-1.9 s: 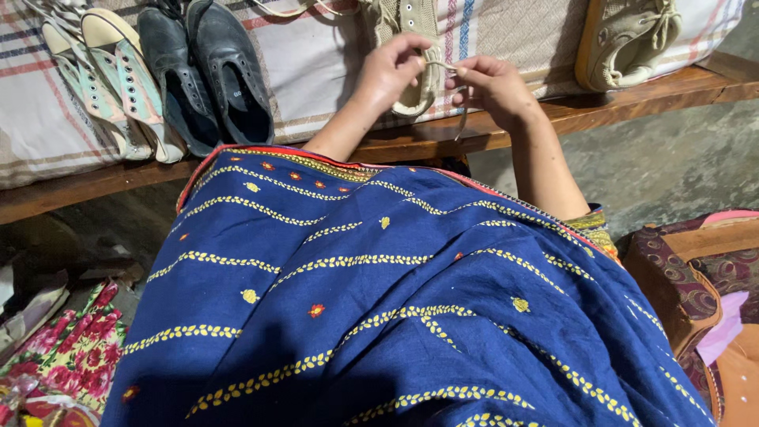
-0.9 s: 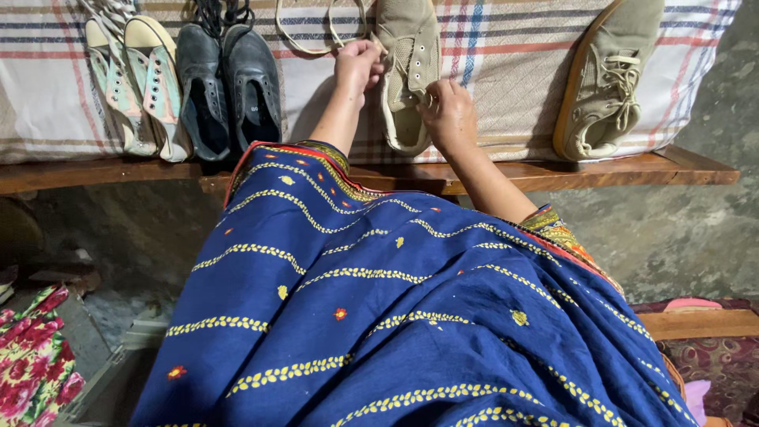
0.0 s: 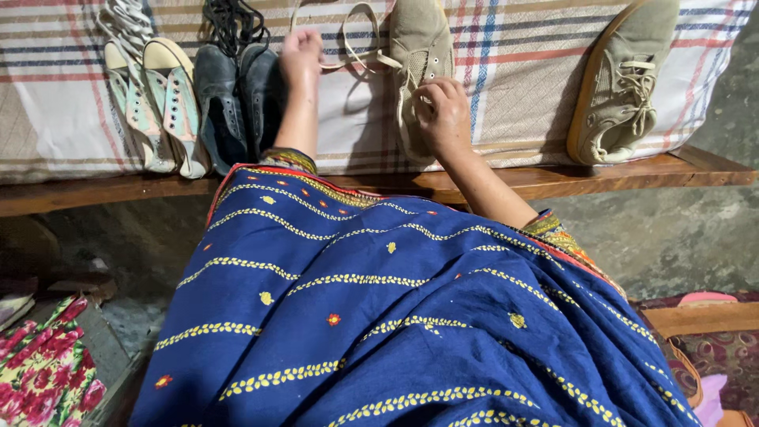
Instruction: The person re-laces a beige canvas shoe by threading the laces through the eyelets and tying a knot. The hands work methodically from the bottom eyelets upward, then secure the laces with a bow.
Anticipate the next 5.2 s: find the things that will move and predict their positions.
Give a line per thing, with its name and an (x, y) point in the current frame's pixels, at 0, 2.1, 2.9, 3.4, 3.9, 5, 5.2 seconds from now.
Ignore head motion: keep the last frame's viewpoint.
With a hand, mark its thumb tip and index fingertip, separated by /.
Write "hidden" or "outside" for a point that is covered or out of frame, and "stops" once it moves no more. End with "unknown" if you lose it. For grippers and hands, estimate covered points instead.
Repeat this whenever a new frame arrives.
beige shoelace: (362, 50) (384, 61) (349, 47) (373, 23) (420, 56) (443, 58) (436, 55)
beige canvas shoe: (423, 74) (419, 79) (431, 83) (425, 80) (430, 77) (411, 77) (409, 80)
left hand: (317, 37)/(315, 37) outside/(87, 4) (427, 25)/(427, 23) (428, 56)/(425, 51) (429, 53)/(430, 47) (413, 60)/(414, 57) (420, 67)/(420, 59)
right hand: (418, 102)/(419, 94) (417, 83)/(421, 75) (459, 59)/(461, 60) (437, 55)/(438, 47) unknown

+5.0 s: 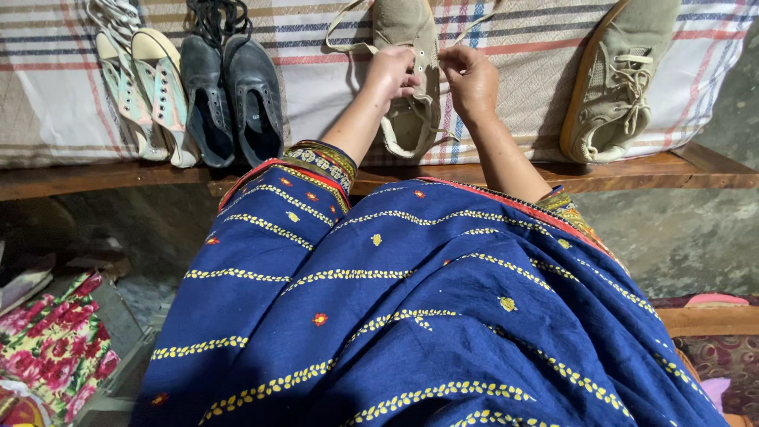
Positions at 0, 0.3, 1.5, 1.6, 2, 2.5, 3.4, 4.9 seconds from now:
beige shoelace: (439, 55) (431, 52) (424, 45) (425, 45) (423, 46) (424, 45) (381, 56) (401, 49)
left hand: (409, 56)/(412, 52) (417, 63)/(417, 54) (415, 58)/(421, 50) (415, 61)/(419, 51) (418, 59)/(421, 54) (415, 52)/(415, 59) (344, 33)/(347, 25) (351, 64)/(351, 60)
right hand: (441, 63)/(441, 55) (438, 59)/(435, 52) (432, 52)/(430, 41) (431, 52)/(429, 42) (431, 49)/(431, 38) (432, 60)/(433, 48) (449, 45)/(454, 33) (431, 66)/(444, 52)

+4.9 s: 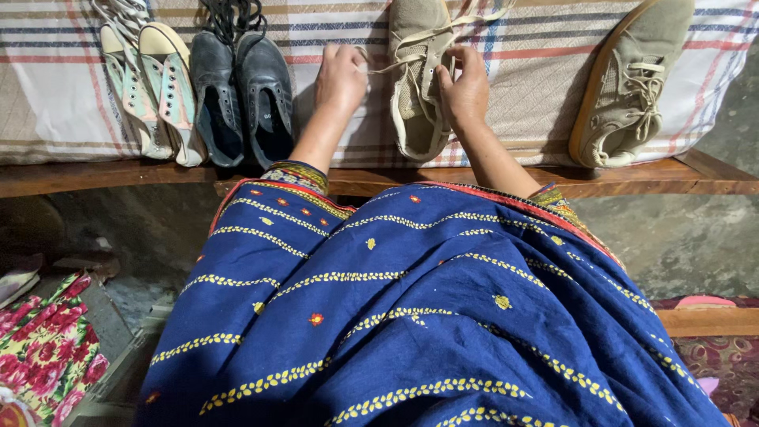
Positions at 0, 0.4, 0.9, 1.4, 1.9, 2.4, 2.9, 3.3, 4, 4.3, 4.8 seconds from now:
beige shoelace: (409, 50) (429, 39) (423, 35) (420, 34) (425, 33) (371, 41) (368, 39) (405, 53) (411, 51) (391, 29) (371, 35)
left hand: (360, 63)/(359, 59) (421, 58)/(422, 46) (400, 43)/(395, 48) (404, 44)/(404, 34) (414, 44)/(411, 44) (301, 31)/(294, 29) (415, 54)/(408, 42) (402, 70)/(391, 70) (414, 56)/(406, 55) (368, 41)/(366, 37) (371, 74)/(366, 58)
right hand: (438, 67)/(452, 53) (423, 75)/(448, 45) (440, 72)/(446, 56) (434, 72)/(442, 57) (444, 67)/(446, 55) (442, 68)/(445, 58) (428, 75)/(445, 65) (439, 69)/(451, 64) (416, 68)/(425, 51) (430, 41)/(444, 17) (443, 70)/(444, 64)

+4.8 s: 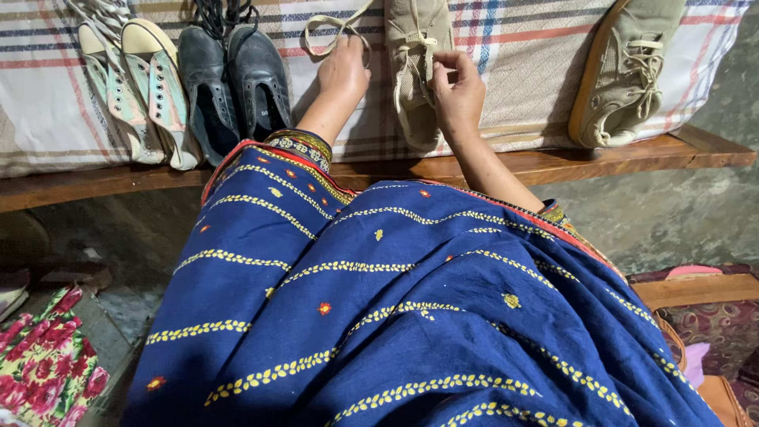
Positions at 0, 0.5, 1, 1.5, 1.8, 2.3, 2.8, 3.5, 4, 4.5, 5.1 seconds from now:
beige shoelace: (362, 30) (404, 40) (408, 32) (410, 26) (409, 48) (409, 47) (410, 46) (409, 48) (410, 46) (385, 45) (397, 62)
left hand: (363, 69)/(357, 53) (396, 40)/(396, 40) (420, 52)/(417, 49) (394, 66)/(382, 60) (383, 74)/(383, 63) (384, 75)/(386, 63) (387, 76)/(388, 64) (393, 73)/(392, 64) (389, 57)/(386, 58) outside (386, 78)/(388, 69)
right hand: (436, 63)/(437, 57) (423, 57)/(415, 64) (442, 39)/(434, 36) (504, 3)/(497, 11) (413, 75)/(415, 70) (408, 70)/(410, 69) (407, 75)/(411, 74) (405, 70)/(408, 70) (403, 73)/(406, 68) (430, 55)/(433, 49) (414, 43)/(422, 42)

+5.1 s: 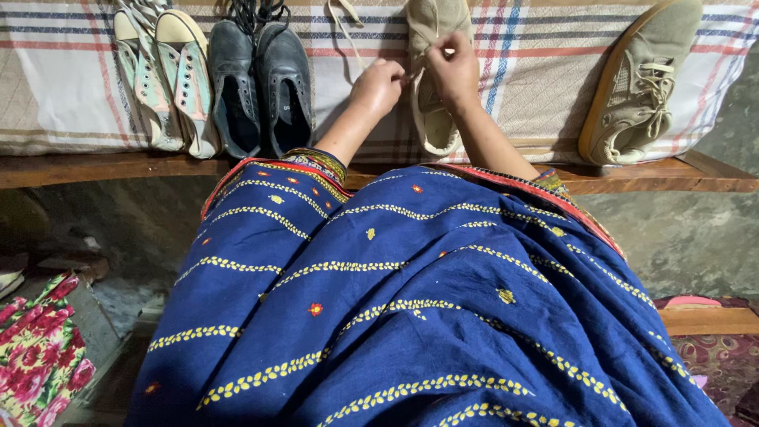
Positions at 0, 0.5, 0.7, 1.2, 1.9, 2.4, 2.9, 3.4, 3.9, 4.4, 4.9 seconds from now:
beige shoelace: (409, 65) (389, 51) (394, 51) (382, 45) (404, 45) (386, 37) (375, 35) (404, 45) (399, 63) (386, 58) (422, 45)
left hand: (398, 81)/(400, 73) (318, 15)/(311, 3) (384, 54)/(391, 31) (359, 33)/(357, 34) (373, 6)/(378, 17) outside/(317, 5) (318, 42)/(314, 31) outside (384, 7)/(387, 6) outside (434, 19)/(435, 27)
right hand: (428, 48)/(435, 47) (435, 81)/(431, 66) (435, 86)/(442, 56) (443, 94)/(451, 69) (414, 90)/(428, 80) (426, 90)/(432, 77) (436, 83)/(441, 69) (424, 67)/(423, 56) (409, 85)/(406, 86) (399, 87)/(401, 76) (417, 63)/(421, 52)

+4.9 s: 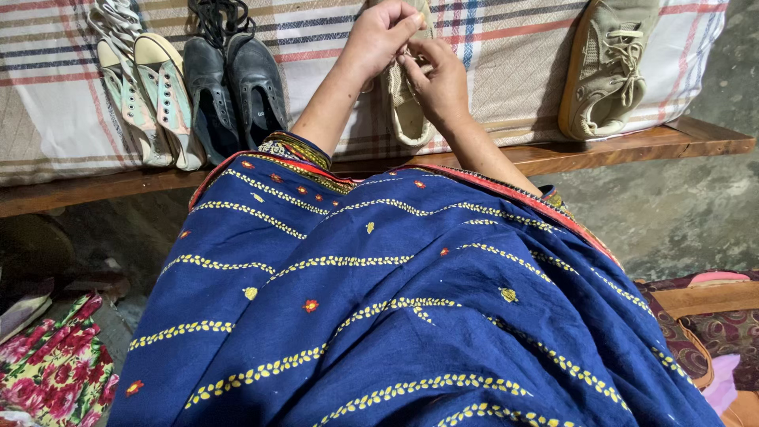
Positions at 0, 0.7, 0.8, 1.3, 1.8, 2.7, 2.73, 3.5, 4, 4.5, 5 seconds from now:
beige shoelace: (409, 42) (393, 43) (398, 27) (408, 33) (407, 39) (404, 41) (404, 41) (372, 50) (379, 43) (378, 44) (372, 54)
left hand: (419, 15)/(421, 23) (407, 77)/(413, 63) (396, 59)/(403, 34) (400, 58)/(402, 45) (396, 61)/(400, 52) (409, 66)/(407, 58) (409, 65)/(406, 59) (251, 19)/(251, 21) (400, 61)/(398, 52) (362, 49)/(354, 55) (333, 47)/(328, 36)
right hand: (405, 60)/(409, 49) (480, 22)/(479, 24) (513, 15)/(509, 23) (427, 54)/(432, 52) (421, 59)/(427, 56) (423, 65)/(430, 43) (423, 66)/(430, 43) (422, 71)/(430, 53) (427, 62)/(428, 52) (430, 66)/(430, 53) (424, 55)/(428, 48)

